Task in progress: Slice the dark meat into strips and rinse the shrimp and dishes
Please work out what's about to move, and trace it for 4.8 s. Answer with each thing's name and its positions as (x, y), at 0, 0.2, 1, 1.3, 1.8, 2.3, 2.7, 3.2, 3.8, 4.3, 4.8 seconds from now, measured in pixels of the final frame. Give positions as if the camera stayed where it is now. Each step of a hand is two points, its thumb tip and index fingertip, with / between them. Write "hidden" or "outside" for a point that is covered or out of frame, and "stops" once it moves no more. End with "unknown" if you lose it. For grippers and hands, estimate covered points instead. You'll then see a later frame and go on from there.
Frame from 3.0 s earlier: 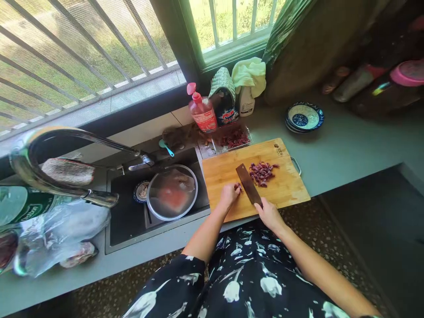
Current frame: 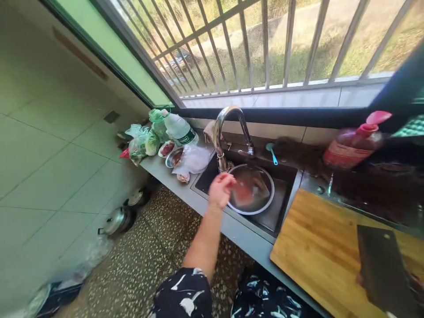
cleaver: hidden hidden (409, 295) (422, 309) outside outside (411, 303) (407, 297) (394, 284) (388, 278) (388, 275)
dark meat piece: hidden hidden hidden hidden hidden (367, 203) (362, 265) (367, 275) (361, 267) stops
left hand: (231, 179)/(228, 177) (174, 154)/(171, 154) (221, 179)/(215, 174) (322, 203)/(321, 202) (372, 205)/(372, 203) (372, 203)/(370, 199) (360, 260)/(363, 266) (365, 269)/(371, 269) (364, 271)/(366, 270) stops

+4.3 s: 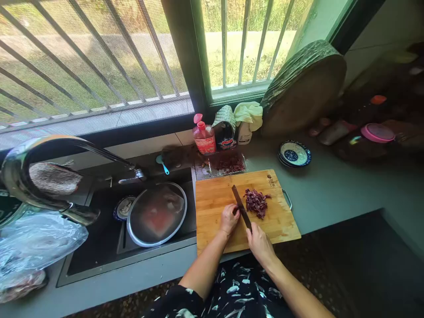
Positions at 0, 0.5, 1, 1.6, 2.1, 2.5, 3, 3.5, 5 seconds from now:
cleaver: (241, 207) (242, 204) (245, 210) (248, 208) (254, 211) (263, 211) (282, 208) (283, 213) (271, 212)
left hand: (238, 211)/(239, 208) (239, 210)/(240, 208) (238, 210)/(239, 208) (240, 208)/(238, 206) (239, 212)/(240, 211) (244, 206)/(245, 205) (251, 209)/(252, 209) (256, 215)/(256, 213) (203, 218)/(203, 216)
right hand: (249, 229)/(250, 231) (250, 230)/(251, 231) (251, 233)/(252, 236) (254, 228)/(256, 228) (262, 234)/(263, 236) (268, 234)/(269, 238) (289, 232)/(290, 236) (289, 238)/(287, 239) (274, 237)/(278, 241)

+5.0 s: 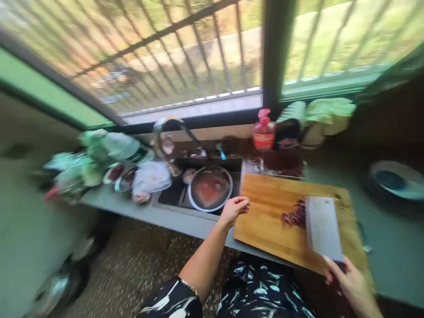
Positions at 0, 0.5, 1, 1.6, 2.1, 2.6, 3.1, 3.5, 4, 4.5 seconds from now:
cleaver: (324, 230) (310, 222) (298, 215) (277, 217) (319, 225) (327, 229) (286, 226) (305, 214) stops

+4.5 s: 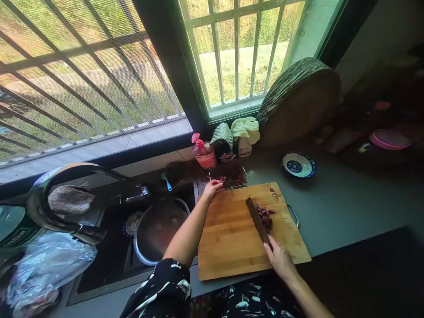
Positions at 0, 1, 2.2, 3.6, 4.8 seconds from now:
cleaver: (258, 221) (257, 222) (279, 222) (242, 240) (240, 234)
dark meat piece: (223, 180) (235, 228) (240, 229) (232, 232) (230, 232)
left hand: (223, 184)/(219, 184) (231, 220)/(230, 220) (238, 219)/(239, 217) (234, 233)/(235, 231) (233, 234)/(235, 233)
right hand: (267, 243)/(263, 236) (265, 245)/(262, 237) (287, 253)/(283, 246) (251, 266)/(249, 260) (250, 258)/(251, 255)

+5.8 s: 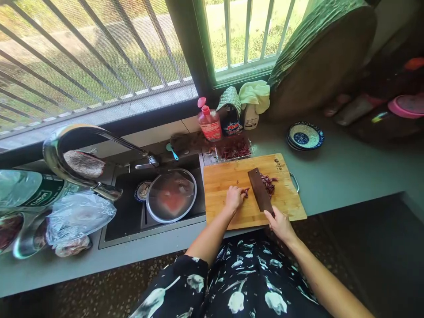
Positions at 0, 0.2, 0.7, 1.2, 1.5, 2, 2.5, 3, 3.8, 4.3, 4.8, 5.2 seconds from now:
cleaver: (260, 191) (261, 192) (261, 195) (261, 196) (260, 196) (261, 197) (261, 196) (260, 194) (253, 195) stops
right hand: (266, 212)/(267, 216) (267, 213)/(268, 217) (268, 214)/(269, 219) (267, 216)/(269, 220) (267, 216)/(266, 218) (267, 217)/(268, 220) (267, 216)/(268, 220) (267, 216)/(267, 220) (259, 215)/(259, 217) stops

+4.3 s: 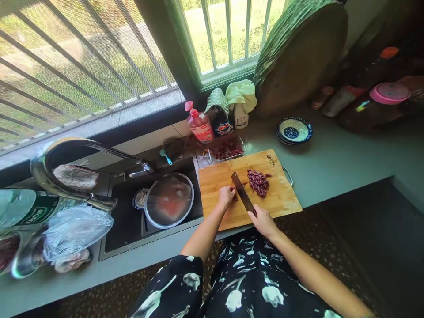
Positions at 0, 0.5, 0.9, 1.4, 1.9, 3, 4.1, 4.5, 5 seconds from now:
cleaver: (242, 193) (243, 193) (244, 193) (243, 192) (241, 192) (234, 185) stops
right hand: (250, 212)/(251, 214) (250, 212)/(250, 213) (251, 211)/(253, 214) (250, 211)/(252, 214) (248, 210)/(250, 212) (240, 197)/(238, 192) (238, 195)/(239, 194) (237, 196)/(238, 195) (238, 194)/(240, 192)

